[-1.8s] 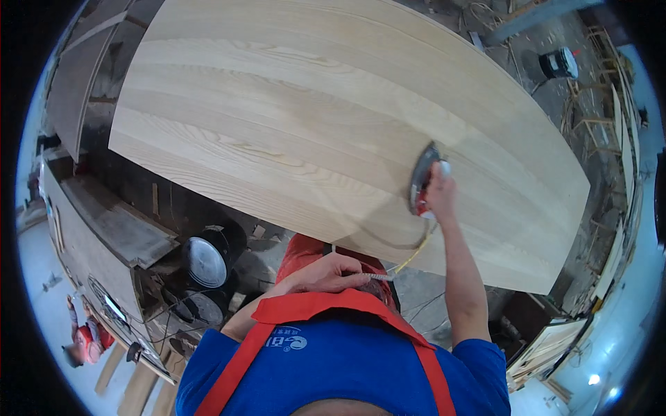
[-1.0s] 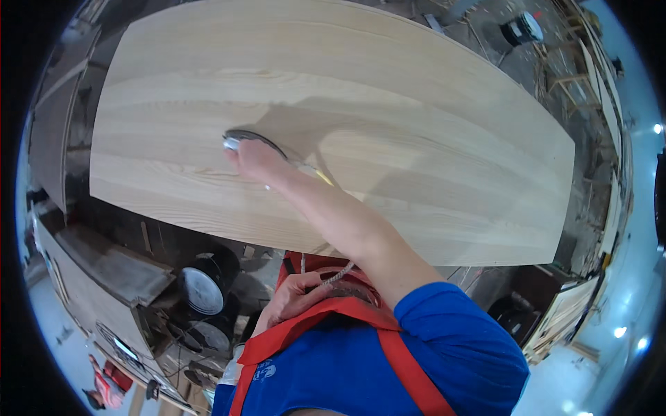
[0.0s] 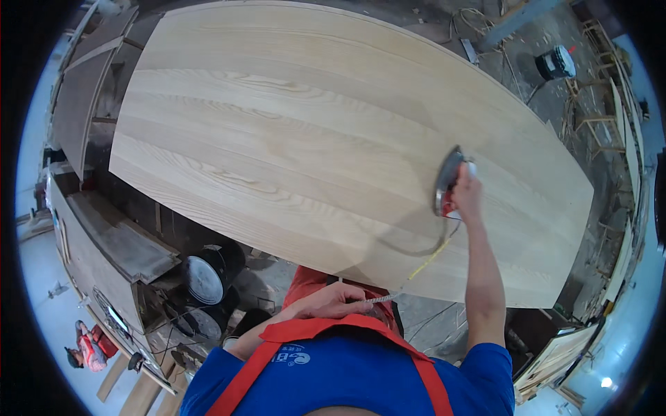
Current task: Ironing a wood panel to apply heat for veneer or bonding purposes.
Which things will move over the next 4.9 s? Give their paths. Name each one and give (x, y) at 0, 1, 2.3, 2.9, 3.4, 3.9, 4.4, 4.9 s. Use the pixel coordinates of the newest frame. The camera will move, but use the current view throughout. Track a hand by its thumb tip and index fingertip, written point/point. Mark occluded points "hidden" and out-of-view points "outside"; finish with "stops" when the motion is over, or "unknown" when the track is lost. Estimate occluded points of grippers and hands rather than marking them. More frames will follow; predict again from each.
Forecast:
red and silver electric iron: (452, 183) (409, 162) (333, 192) (501, 234) (492, 260) (332, 223) (403, 265) (520, 287)
braided power cord with yellow tape: (400, 291) (432, 306) (403, 323) (467, 338) (456, 338) (405, 334) (441, 353) (470, 353)
left hand: (369, 308)/(362, 312) (410, 321)/(404, 325) (395, 335)/(391, 338) (447, 350)/(437, 350) (435, 351)/(428, 352) (388, 351)/(385, 354) (427, 360)/(422, 361) (447, 367)/(437, 368)
right hand: (465, 166)/(457, 186) (406, 143)/(403, 156) (315, 186)/(326, 194) (509, 220)/(495, 230) (503, 252)/(497, 264) (318, 217)/(335, 222) (392, 268)/(395, 267) (535, 276)/(524, 288)

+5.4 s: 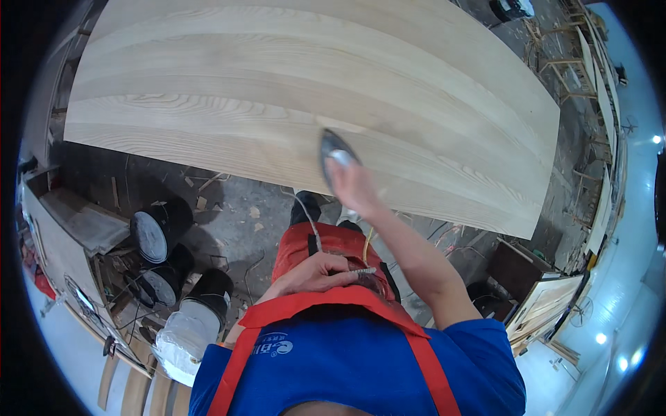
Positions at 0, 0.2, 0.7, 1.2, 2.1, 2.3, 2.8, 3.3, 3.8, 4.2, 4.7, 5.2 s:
red and silver electric iron: (339, 164) (278, 162) (421, 204) (502, 222) (455, 190) (504, 215) (463, 199) (469, 195) (520, 204) (425, 147) (429, 158) (529, 201)
braided power cord with yellow tape: (369, 268) (365, 274) (437, 288) (459, 284) (469, 269) (489, 269) (476, 266) (480, 264) (493, 255) (480, 247) (489, 246) (514, 246)
left hand: (355, 279)/(346, 284) (358, 280)/(358, 282) (424, 295)/(414, 296) (430, 297)/(422, 297) (459, 273)/(449, 277) (474, 277)/(464, 279) (473, 272)/(462, 275) (475, 270)/(467, 272) (473, 271)/(466, 273) (468, 253)/(459, 258) (484, 248)/(481, 252) (505, 260)/(498, 263)
right hand: (334, 163)/(339, 169) (259, 163)/(274, 169) (414, 210)/(414, 204) (516, 212)/(506, 221) (448, 193)/(450, 194) (506, 208)/(501, 213) (475, 203)/(470, 198) (464, 200)/(465, 200) (533, 193)/(523, 204) (421, 141)/(421, 152) (421, 159)/(420, 164) (542, 196)/(531, 206)

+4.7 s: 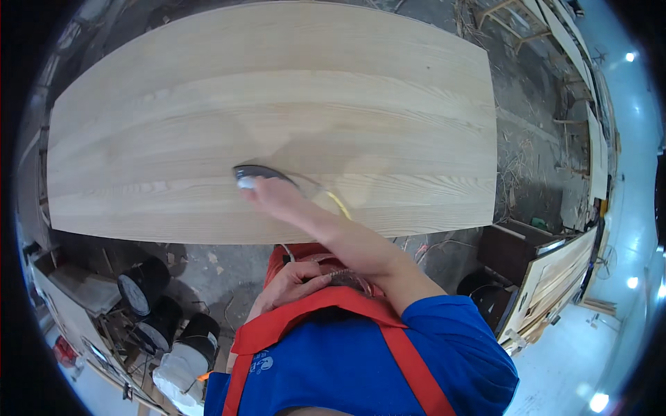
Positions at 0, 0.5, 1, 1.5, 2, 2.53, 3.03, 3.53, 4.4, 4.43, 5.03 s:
red and silver electric iron: (264, 184) (473, 176) (434, 157) (247, 116) (389, 113) (492, 134) (385, 169) (467, 180) (491, 206) (494, 208) (413, 224)
braided power cord with yellow tape: (343, 271) (410, 254) (389, 259) (349, 245) (412, 246) (439, 221) (428, 266) (446, 264) (457, 264) (457, 265) (431, 287)
left hand: (329, 277)/(332, 281) (402, 279)/(394, 283) (365, 274)/(363, 279) (329, 269)/(332, 278) (404, 256)/(399, 264) (428, 264)/(426, 269) (419, 270)/(412, 276) (440, 264)/(431, 273) (452, 275)/(444, 281) (449, 276)/(442, 282) (437, 292)/(429, 295)
right hand: (246, 191)/(262, 193) (488, 164)/(479, 181) (445, 138)/(437, 158) (219, 117)/(235, 125) (382, 95)/(383, 111) (503, 114)/(493, 129) (378, 160)/(379, 171) (476, 171)/(467, 182) (496, 196)/(488, 203) (501, 195)/(492, 204) (412, 223)/(410, 225)

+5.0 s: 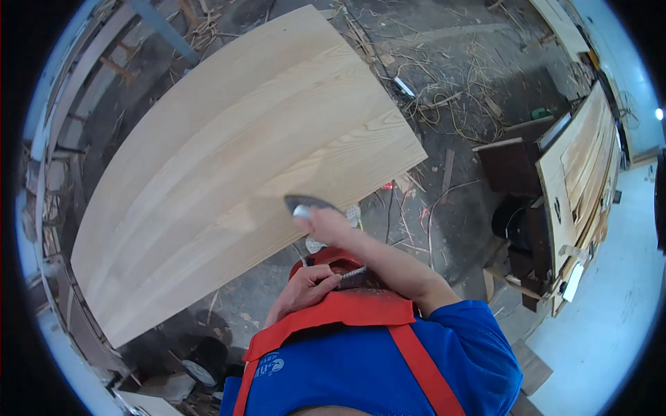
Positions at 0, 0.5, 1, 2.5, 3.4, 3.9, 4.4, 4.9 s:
red and silver electric iron: (313, 215) (416, 159) (365, 187) (390, 169) (401, 159) (401, 159) (402, 158) (390, 164)
braided power cord with yellow tape: (358, 271) (387, 239) (406, 218) hidden hidden hidden hidden hidden
left hand: (339, 279)/(335, 286) (355, 243)/(351, 234) (310, 131)/(304, 106) (314, 117)/(308, 93) unknown
right hand: (303, 217)/(317, 217) (417, 152)/(421, 167) (359, 184)/(366, 194) (394, 163)/(395, 179) (412, 144)/(409, 169) (410, 143)/(407, 168) (410, 143)/(407, 168) (394, 154)/(396, 176)

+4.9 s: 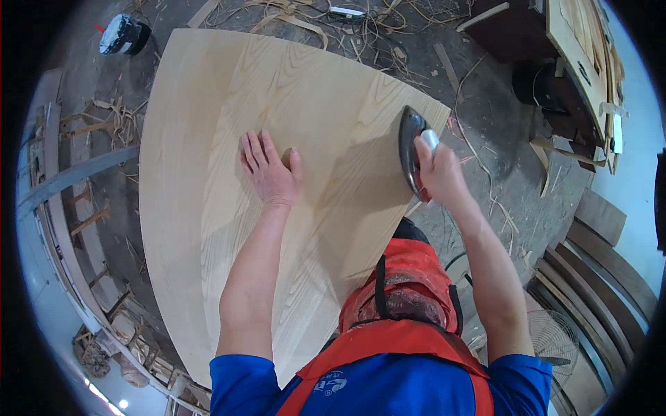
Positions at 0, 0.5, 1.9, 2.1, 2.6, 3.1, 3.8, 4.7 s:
red and silver electric iron: (417, 152) (426, 143) (421, 143) (415, 152) (428, 135) (415, 159) (417, 162) (411, 169)
right hand: (418, 140)/(430, 159) (431, 124)/(439, 148) (426, 124)/(435, 149) (419, 143)/(428, 159) (435, 118)/(439, 139) (420, 145)/(426, 162) (419, 148)/(429, 169) (413, 158)/(422, 176)

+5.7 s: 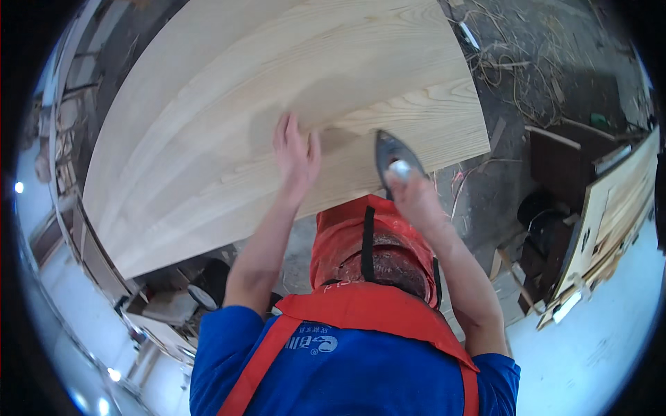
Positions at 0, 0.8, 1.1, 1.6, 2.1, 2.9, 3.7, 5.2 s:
red and silver electric iron: (400, 171) (433, 166) (380, 186) (360, 190) (381, 181) (374, 173) (372, 174) (362, 180)
left hand: (316, 135)/(296, 115) (311, 242)/(305, 234) (253, 178)/(241, 164) (265, 106)/(246, 82) (291, 97)/(288, 65) unknown
right hand: (397, 173)/(412, 174) (427, 164)/(441, 169) (371, 189)/(386, 192) (355, 193)/(368, 198) (381, 177)/(384, 192) (382, 171)/(375, 184) (380, 167)/(376, 185) (367, 176)/(365, 188)

